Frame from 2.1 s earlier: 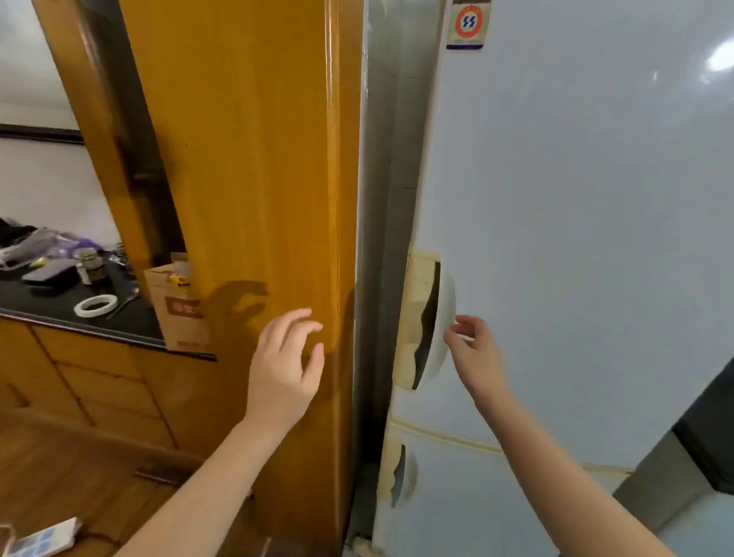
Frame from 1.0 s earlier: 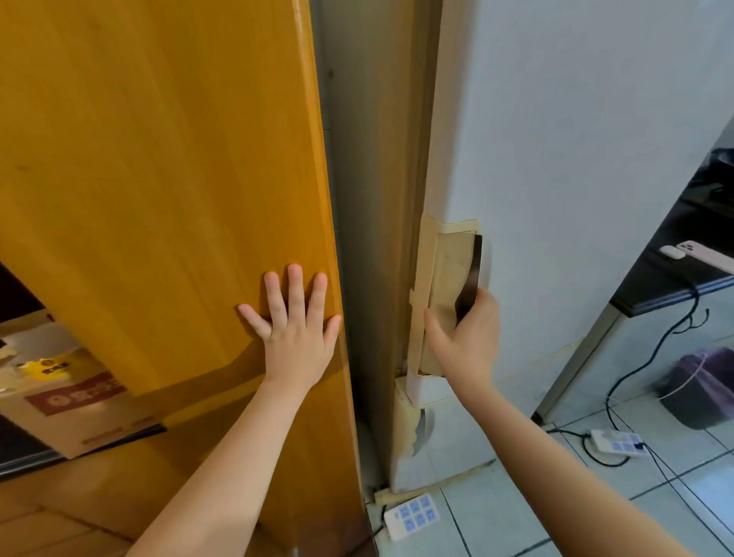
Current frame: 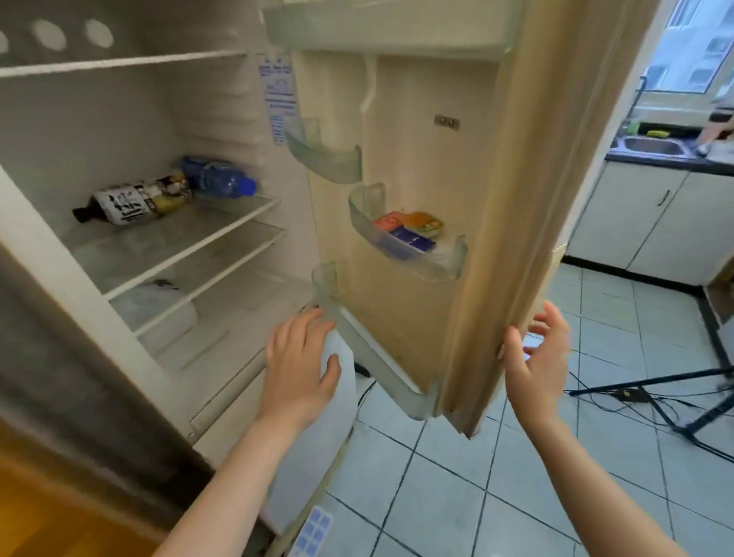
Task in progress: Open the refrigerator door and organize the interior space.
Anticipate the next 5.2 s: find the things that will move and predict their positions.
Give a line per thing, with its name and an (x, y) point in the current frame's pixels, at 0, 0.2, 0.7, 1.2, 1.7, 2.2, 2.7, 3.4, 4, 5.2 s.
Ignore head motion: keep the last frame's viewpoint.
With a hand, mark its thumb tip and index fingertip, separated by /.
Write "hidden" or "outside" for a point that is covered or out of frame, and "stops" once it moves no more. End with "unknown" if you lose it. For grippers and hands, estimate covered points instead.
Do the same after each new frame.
white upper refrigerator door: (430, 184) (442, 175) (450, 124) (450, 109) (431, 105) (423, 103) (342, 184) stops
iced tea bottle with black cap: (138, 201) (138, 201) (138, 201) (138, 201) (138, 201) (138, 201) (138, 201) (138, 201) (132, 205) (118, 176)
blue sports drink bottle: (216, 177) (216, 177) (216, 177) (216, 177) (216, 177) (216, 177) (216, 177) (214, 174) (213, 173) (160, 152)
left hand: (330, 355)/(331, 324) (358, 329)/(356, 299) (388, 209)/(367, 163) (398, 181)/(374, 141) (392, 184)/(385, 142) (385, 177)/(382, 153) (258, 216)/(249, 203) (118, 200)/(97, 207) (109, 183)/(78, 202) (137, 173)/(64, 149)
right hand: (514, 327)/(540, 302) (555, 289)/(564, 278) (562, 214)/(557, 216) (540, 164)/(552, 148) (473, 163)/(478, 141) (465, 160)/(473, 133) (359, 185)/(349, 174) (240, 193)/(244, 179) (237, 194)/(241, 181) (135, 106)/(125, 92)

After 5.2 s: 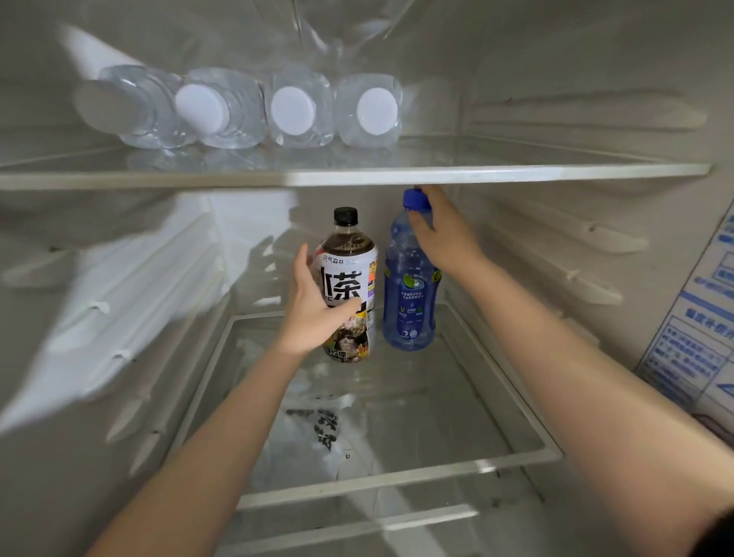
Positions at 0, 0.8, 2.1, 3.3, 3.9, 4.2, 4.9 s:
iced tea bottle with black cap: (346, 287) (346, 288) (348, 289) (447, 288) (462, 288) (465, 288) (483, 321)
blue sports drink bottle: (411, 276) (420, 272) (433, 257) (422, 237) stops
left hand: (361, 299)/(304, 244) (361, 319)/(337, 276) (362, 330)/(337, 280) (457, 334)/(416, 290) (467, 329)/(437, 288) (471, 332)/(441, 288) (457, 463)/(458, 427)
right hand: (410, 211)/(411, 189) (410, 319)/(433, 283) (415, 298)/(454, 284) (490, 408)/(491, 387) (480, 407)/(486, 384) (481, 408)/(488, 382) (554, 556)/(547, 518)

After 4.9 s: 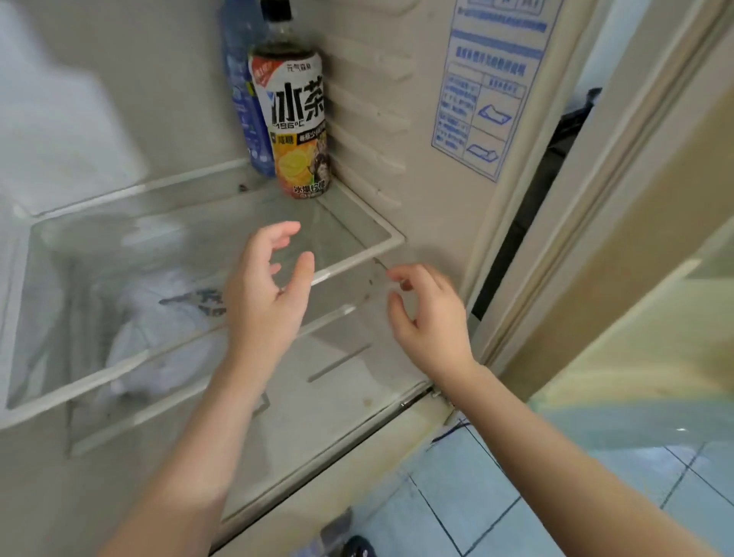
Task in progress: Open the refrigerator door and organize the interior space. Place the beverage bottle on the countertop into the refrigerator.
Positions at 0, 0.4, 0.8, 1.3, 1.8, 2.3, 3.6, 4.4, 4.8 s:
left hand: (307, 256)/(300, 226) (516, 499)/(522, 495) outside outside unknown
right hand: (397, 297)/(389, 277) outside outside unknown

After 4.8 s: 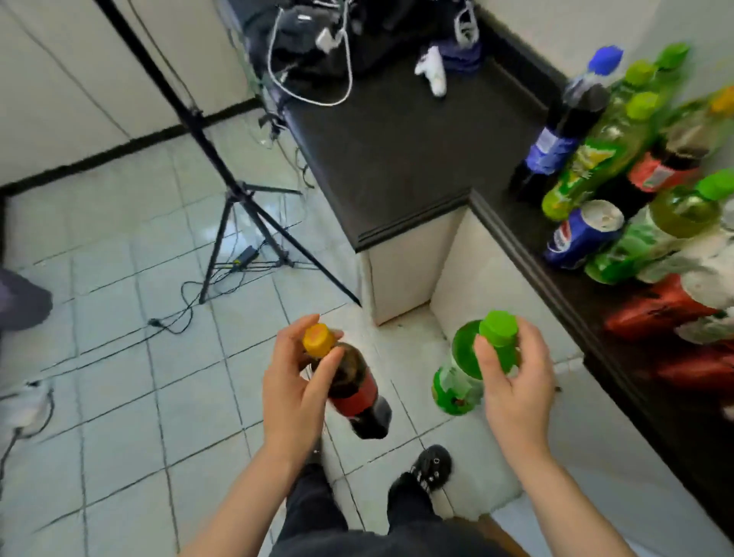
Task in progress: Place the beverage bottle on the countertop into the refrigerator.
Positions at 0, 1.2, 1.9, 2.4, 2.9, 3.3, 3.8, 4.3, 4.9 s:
cola bottle with yellow cap: (349, 385) outside hidden hidden hidden hidden hidden hidden hidden
green drink bottle with green cap: (470, 368) outside hidden hidden hidden hidden hidden hidden hidden
left hand: (338, 349)/(324, 317) outside unknown
right hand: (478, 337)/(485, 322) outside unknown

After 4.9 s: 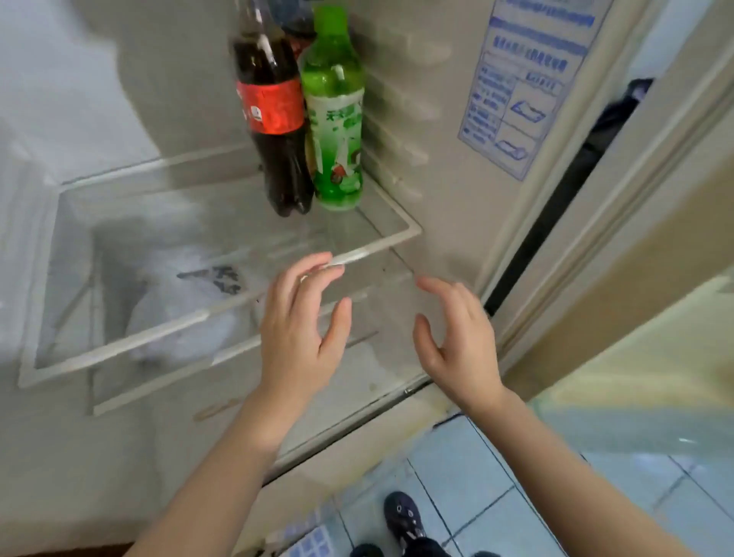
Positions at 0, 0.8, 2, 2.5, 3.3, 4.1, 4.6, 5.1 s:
left hand: (340, 293)/(336, 268) outside unknown
right hand: (423, 313)/(421, 281) outside unknown

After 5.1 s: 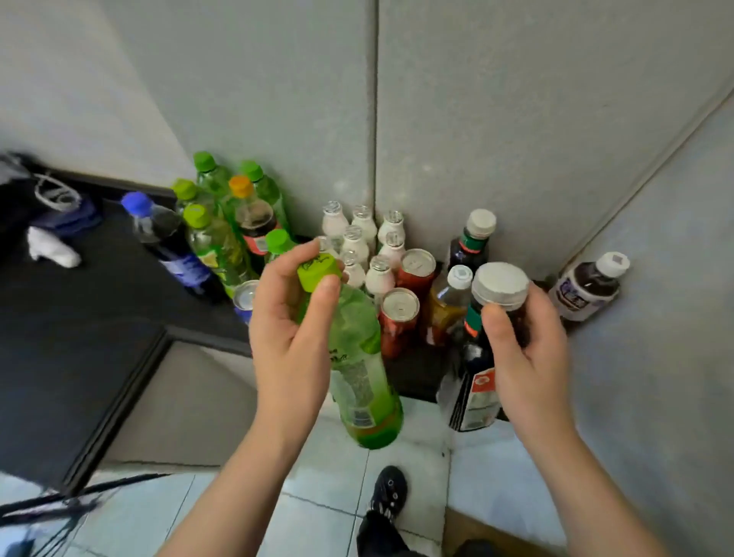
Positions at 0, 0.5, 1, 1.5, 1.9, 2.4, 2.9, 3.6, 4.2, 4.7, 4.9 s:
green tea bottle with lime cap: (353, 356) outside hidden hidden hidden hidden hidden hidden hidden hidden hidden
dark sauce bottle with white cap and red label: (479, 354) outside hidden hidden hidden hidden hidden hidden hidden hidden hidden
right hand: (490, 305)/(493, 271) outside unknown

